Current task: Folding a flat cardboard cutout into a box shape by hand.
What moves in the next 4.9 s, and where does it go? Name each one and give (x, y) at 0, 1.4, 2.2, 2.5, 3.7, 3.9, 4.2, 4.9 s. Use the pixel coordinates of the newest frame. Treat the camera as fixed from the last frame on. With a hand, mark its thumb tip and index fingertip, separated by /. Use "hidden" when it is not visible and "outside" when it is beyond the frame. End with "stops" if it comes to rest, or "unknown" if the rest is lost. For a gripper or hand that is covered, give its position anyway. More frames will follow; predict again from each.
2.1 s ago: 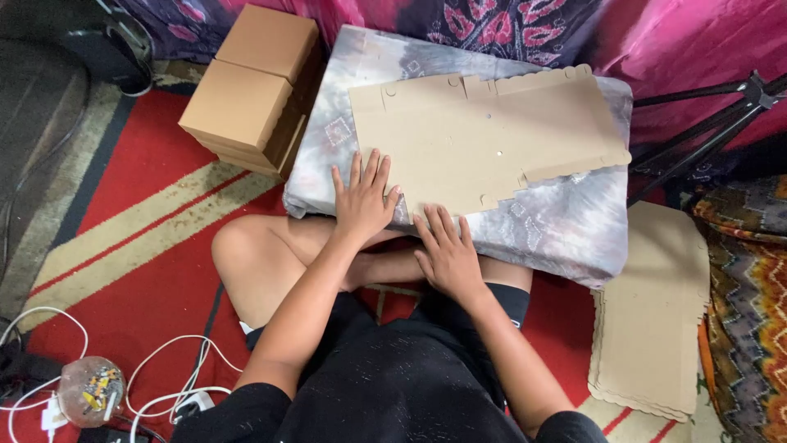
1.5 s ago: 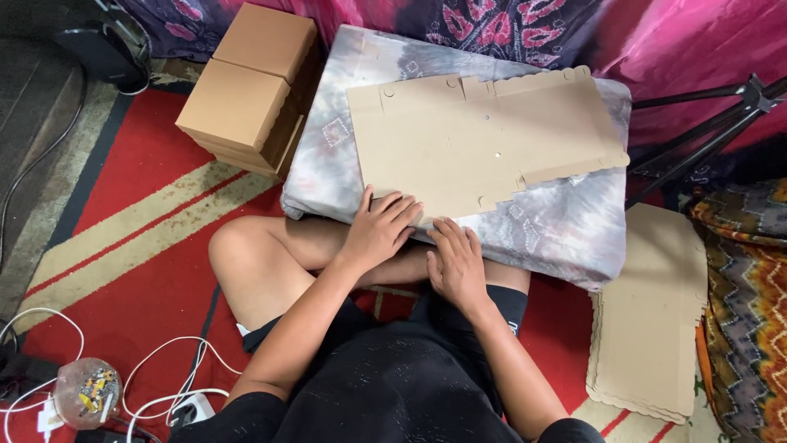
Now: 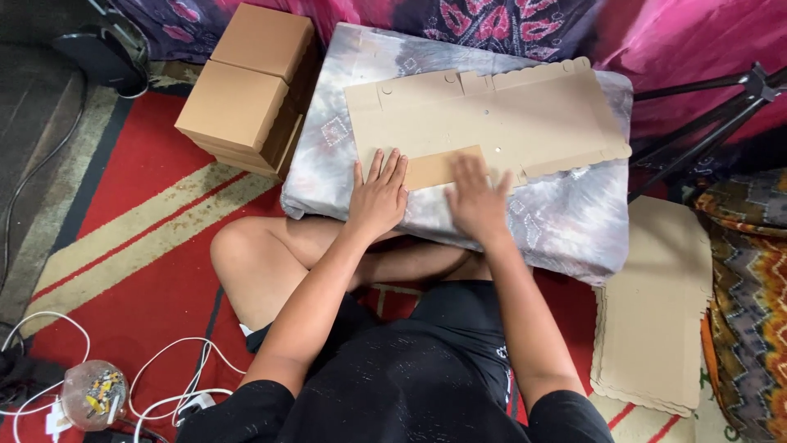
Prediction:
flat die-cut cardboard box blank: (480, 130) (482, 132) (483, 137) (483, 135) (490, 138) (490, 138) (491, 139) (475, 155)
left hand: (403, 189)/(404, 160) (360, 104)/(357, 72) (363, 146)/(365, 125) (362, 151)/(361, 122) (408, 128)/(399, 134) (391, 101)/(387, 91) (395, 95)/(387, 91) (402, 135)/(406, 121)
right hand: (445, 189)/(453, 160) (465, 200)/(469, 190) (391, 149)/(388, 130) (372, 146)/(366, 120) (442, 152)/(441, 129) (442, 152)/(441, 129) (443, 152)/(441, 129) (420, 148)/(420, 120)

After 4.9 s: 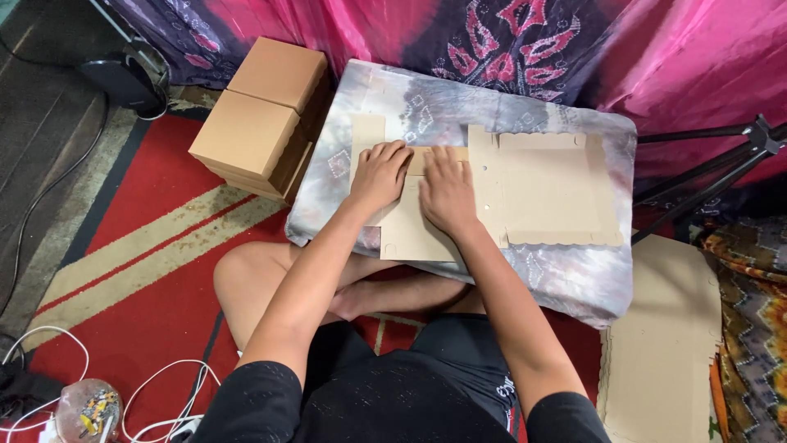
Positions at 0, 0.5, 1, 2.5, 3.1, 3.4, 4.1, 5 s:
left hand: (406, 167)/(411, 154) (413, 178)/(426, 154) (411, 187)/(421, 186) (428, 177)/(428, 149) (466, 176)/(472, 148) (464, 179)/(474, 149) (471, 189)/(482, 184) (512, 183)/(520, 156)
right hand: (423, 181)/(425, 154) (427, 178)/(431, 154) (455, 177)/(457, 161) (488, 173)/(478, 160) (476, 181)/(480, 156) (479, 183)/(483, 155) (526, 175)/(530, 155) (551, 167)/(561, 144)

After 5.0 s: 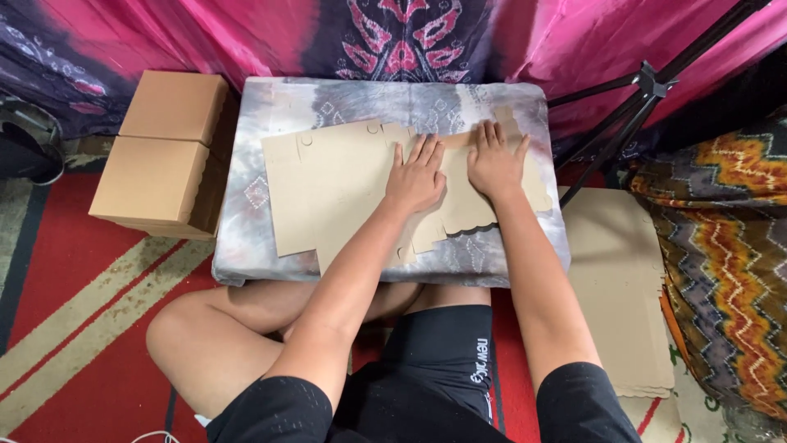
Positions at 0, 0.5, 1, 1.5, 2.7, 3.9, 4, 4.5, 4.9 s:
flat die-cut cardboard box blank: (401, 187) (401, 187) (401, 182) (397, 182) (387, 184) stops
right hand: (473, 149)/(479, 125) (456, 171)/(454, 141) (513, 125)/(516, 89) (513, 122)/(513, 112) (492, 171)/(501, 143) (492, 166)/(508, 154) (498, 170)/(509, 168) (509, 163)/(520, 137) (502, 183)/(495, 167)

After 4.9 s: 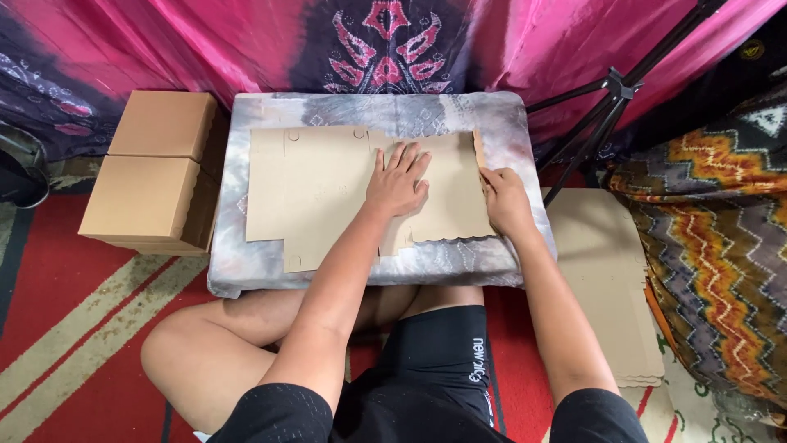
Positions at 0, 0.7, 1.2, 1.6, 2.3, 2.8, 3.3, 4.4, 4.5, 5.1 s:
left hand: (425, 185)/(429, 156) (424, 184)/(429, 155) (424, 185)/(429, 156) (425, 184)/(430, 155) (426, 183)/(429, 156) (426, 184)/(430, 156) (425, 184)/(430, 157) (438, 211)/(442, 199) (440, 221)/(442, 214) (429, 248)/(424, 219)
right hand: (488, 185)/(481, 171) (468, 200)/(472, 175) (473, 180)/(475, 156) (470, 176)/(469, 144) (512, 228)/(506, 216) (512, 217)/(508, 206) (488, 234)/(498, 209) (483, 236)/(480, 209) (444, 248)/(450, 215) (469, 238)/(484, 209)

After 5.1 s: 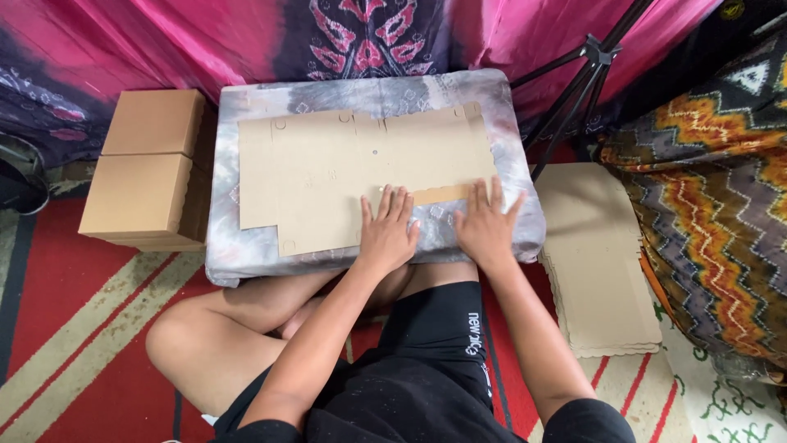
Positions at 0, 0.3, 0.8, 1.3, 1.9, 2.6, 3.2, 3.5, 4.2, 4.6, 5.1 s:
left hand: (417, 224)/(412, 197) (407, 222)/(404, 196) (387, 242)/(387, 206) (387, 216)/(386, 210) (384, 226)/(382, 200) (392, 241)/(392, 211) (333, 262)/(325, 229) (317, 257)/(309, 225) (329, 235)/(328, 210) (327, 239)/(327, 213) (309, 229)/(302, 200)
right hand: (457, 213)/(471, 184) (464, 212)/(474, 183) (444, 204)/(440, 192) (456, 205)/(450, 197) (395, 221)/(390, 192) (412, 213)/(406, 183) (407, 244)/(393, 222) (396, 246)/(390, 221) (338, 222)/(331, 194) (357, 206)/(354, 178) (323, 220)/(314, 191)

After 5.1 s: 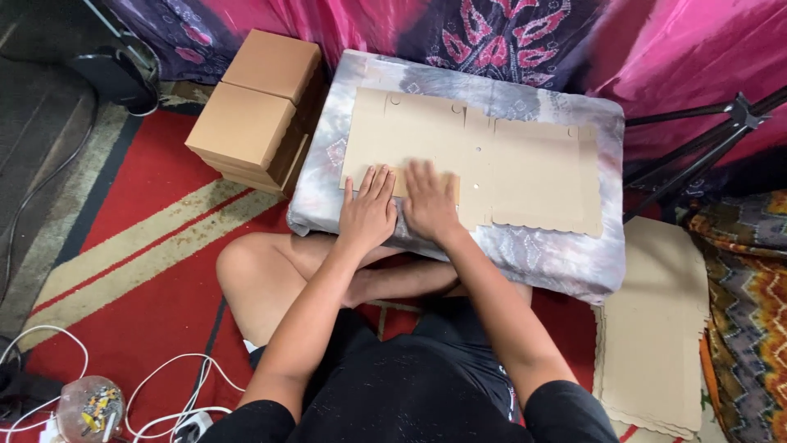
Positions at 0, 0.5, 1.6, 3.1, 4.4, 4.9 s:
flat die-cut cardboard box blank: (469, 166) (469, 167) (470, 165) (485, 143) stops
left hand: (392, 203)/(393, 175) (392, 204)/(392, 175) (377, 194)/(377, 168) (415, 193)/(417, 165) (411, 191)/(416, 163) (410, 189)/(415, 163)
right hand: (405, 199)/(405, 170) (423, 208)/(426, 180) (454, 212)/(454, 184) (427, 218)/(434, 185) (415, 234)/(415, 201) (422, 224)/(426, 193)

